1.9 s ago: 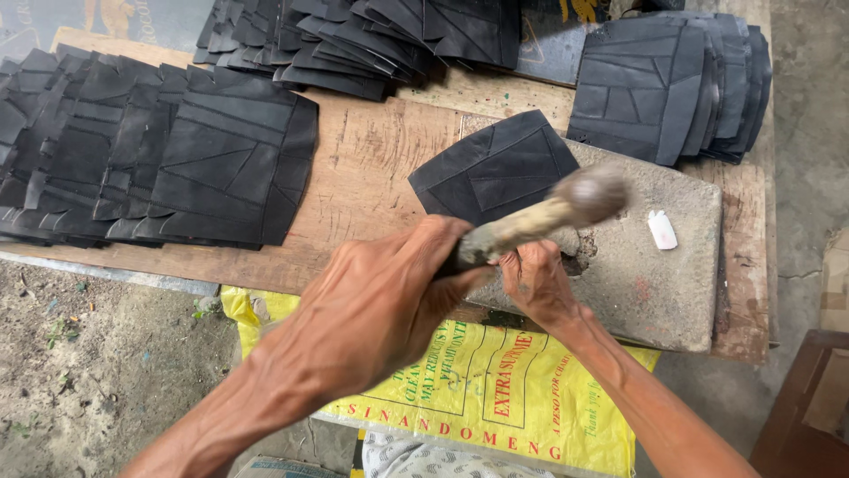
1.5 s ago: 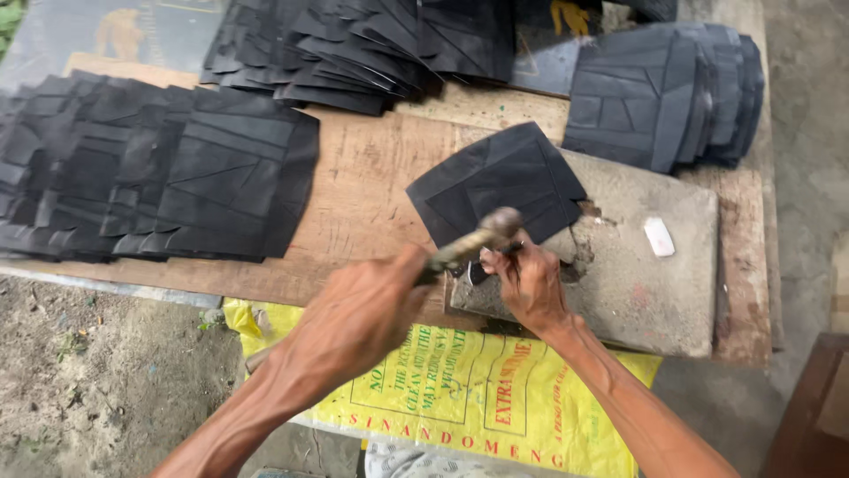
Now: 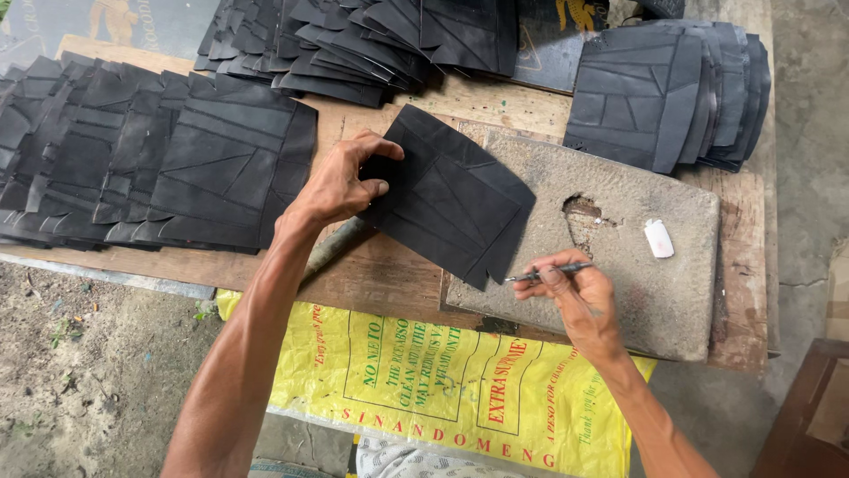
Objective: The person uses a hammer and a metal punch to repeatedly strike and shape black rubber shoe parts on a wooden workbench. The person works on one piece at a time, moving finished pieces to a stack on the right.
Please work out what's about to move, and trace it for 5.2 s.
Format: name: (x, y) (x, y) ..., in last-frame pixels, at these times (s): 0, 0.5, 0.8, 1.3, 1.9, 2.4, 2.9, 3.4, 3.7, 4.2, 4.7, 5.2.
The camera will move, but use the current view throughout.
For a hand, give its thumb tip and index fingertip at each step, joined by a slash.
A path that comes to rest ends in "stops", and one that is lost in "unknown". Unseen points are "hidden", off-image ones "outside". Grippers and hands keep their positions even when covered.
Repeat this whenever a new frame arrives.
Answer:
ball-peen hammer with wooden handle: (337, 243) (337, 243) (337, 243) (347, 240) (316, 255) (443, 272) (457, 291) (449, 284) (465, 289) (458, 279) (456, 271) (523, 289)
thin metal punch: (549, 272) (508, 256) (505, 257) (500, 258) stops
black notched rubber piece: (448, 195) (449, 186) (460, 184) (477, 200) stops
left hand: (384, 190)/(401, 157) (386, 174)/(408, 143) (393, 164)/(408, 130) (350, 268)/(327, 235) (330, 274)/(314, 277) (451, 279)/(438, 246) (454, 291)/(427, 297) (448, 288)/(422, 277) (470, 295)/(443, 279) (458, 287)/(429, 292) (454, 279)/(422, 281) (522, 292)/(499, 259)
right hand: (547, 272)/(537, 271) (499, 260)/(494, 262) (497, 255)/(492, 262) (492, 258)/(488, 262) (487, 266)/(486, 267) (488, 264)/(484, 263) (491, 260)/(485, 256) (491, 256)/(481, 244) (491, 261)/(485, 256) (495, 257)/(493, 255) (498, 250)/(492, 246) (495, 264)/(491, 261)

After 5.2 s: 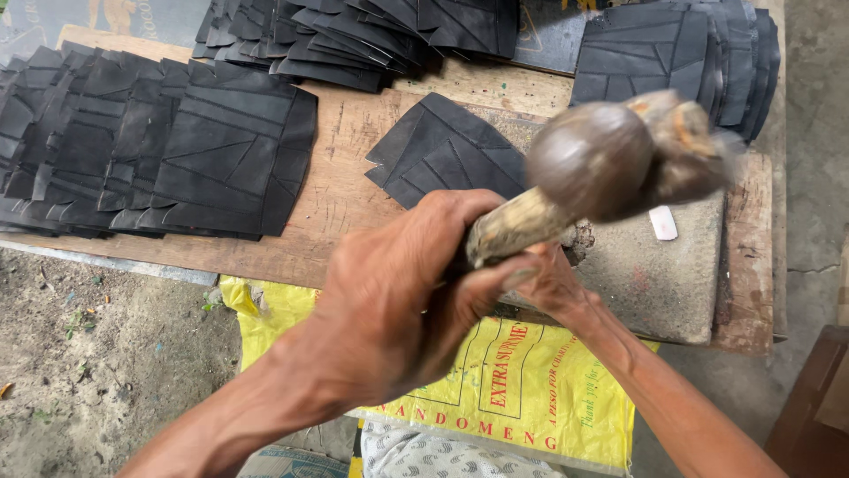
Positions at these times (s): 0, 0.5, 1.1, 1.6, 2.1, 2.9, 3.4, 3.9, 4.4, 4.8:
ball-peen hammer with wooden handle: (480, 243) (446, 245) (443, 243) (462, 249) (409, 242) (416, 201) (388, 164) (425, 217) (448, 229) (462, 246)
thin metal punch: (498, 247) (500, 248) (500, 246) (501, 268) (503, 292) (513, 254) (505, 248) stops
black notched rubber piece: (448, 162) (448, 162) (448, 162) (448, 162) (465, 180) (490, 172) (485, 159) stops
left hand: (504, 265)/(484, 235) (453, 265)/(423, 272) (454, 262)/(424, 261) (459, 259)/(448, 261) (443, 230)/(414, 225) (450, 206)/(430, 182) (421, 172)/(394, 175) (459, 233)/(429, 219) (474, 252)/(449, 228) (485, 258)/(460, 251)
right hand: (495, 251)/(491, 248) (502, 230)/(492, 234) (497, 236)/(491, 239) (497, 238)/(496, 242) (489, 298)/(484, 302) (506, 256)/(500, 255) (504, 245)/(498, 248) (504, 248)/(492, 249) (495, 255)/(494, 251) (501, 258)/(500, 255)

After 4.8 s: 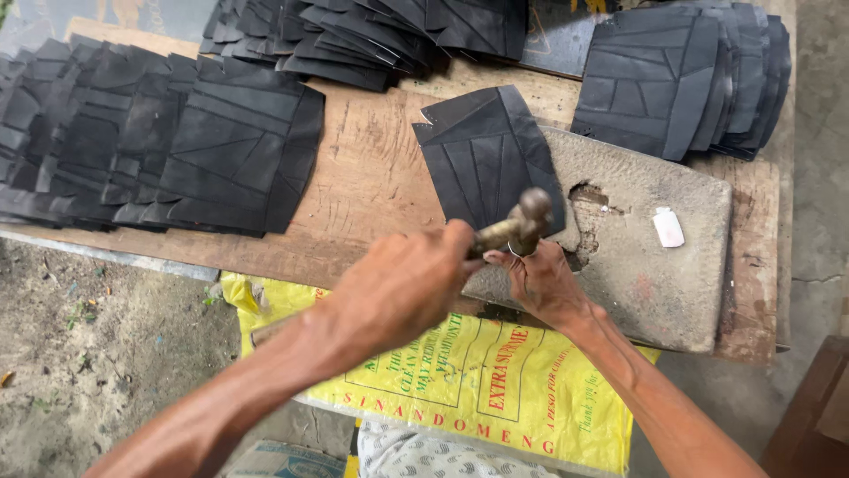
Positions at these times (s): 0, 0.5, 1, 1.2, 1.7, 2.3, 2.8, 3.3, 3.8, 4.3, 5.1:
ball-peen hammer with wooden handle: (464, 247) (457, 237) (462, 234) (487, 238) (452, 244) (507, 236) (460, 236) (465, 232) (440, 257) (320, 244) (468, 116)
thin metal punch: (505, 252) (502, 248) (502, 249) (502, 249) (502, 250) (510, 246) (517, 243) (509, 250) (508, 256) (462, 381) (664, 187)
black notched rubber piece: (490, 162) (490, 162) (490, 162) (490, 162) (490, 162) (490, 162) (490, 162) (490, 162) (490, 162) (490, 162) (713, 13)
left hand: (488, 261)/(461, 252) (467, 259)/(430, 258) (480, 263)/(452, 253) (518, 256)/(498, 240) (461, 271)/(431, 265) (521, 271)/(504, 234) (455, 268)/(433, 269) (460, 268)/(436, 255) (420, 274)/(411, 274) (384, 224)/(362, 189) (610, 34)/(621, 2)
right hand: (502, 257)/(501, 253) (506, 238)/(501, 237) (501, 247)/(495, 245) (496, 263)/(491, 252) (512, 240)/(503, 244) (501, 255)/(499, 254) (510, 236)/(506, 241) (506, 240)/(504, 241) (515, 235)/(514, 242) (468, 335)/(451, 321) (687, 175)/(658, 181)

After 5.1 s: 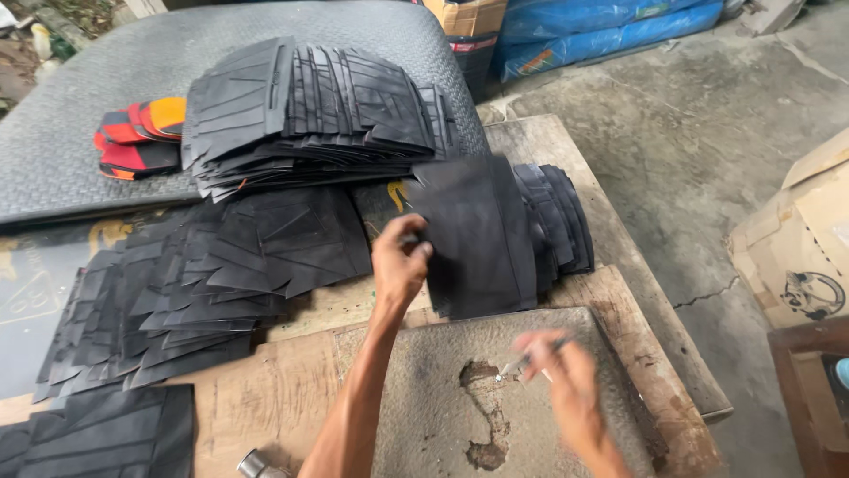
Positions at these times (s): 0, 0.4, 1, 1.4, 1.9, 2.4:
thin metal punch: (531, 358) (547, 293) (549, 383) (487, 448) (513, 446) (531, 382)
black notched rubber piece: (292, 239) (292, 239) (306, 252) (333, 254) (439, 406) (430, 476)
left hand: (423, 247)/(418, 222) (457, 289)/(437, 274) (322, 276)/(290, 263) (320, 285)/(317, 272) outside/(329, 458) outside
right hand: (540, 345)/(525, 350) (536, 285)/(539, 297) (543, 377)/(533, 386) (496, 419)/(485, 434) (518, 430)/(512, 435) (524, 391)/(526, 388)

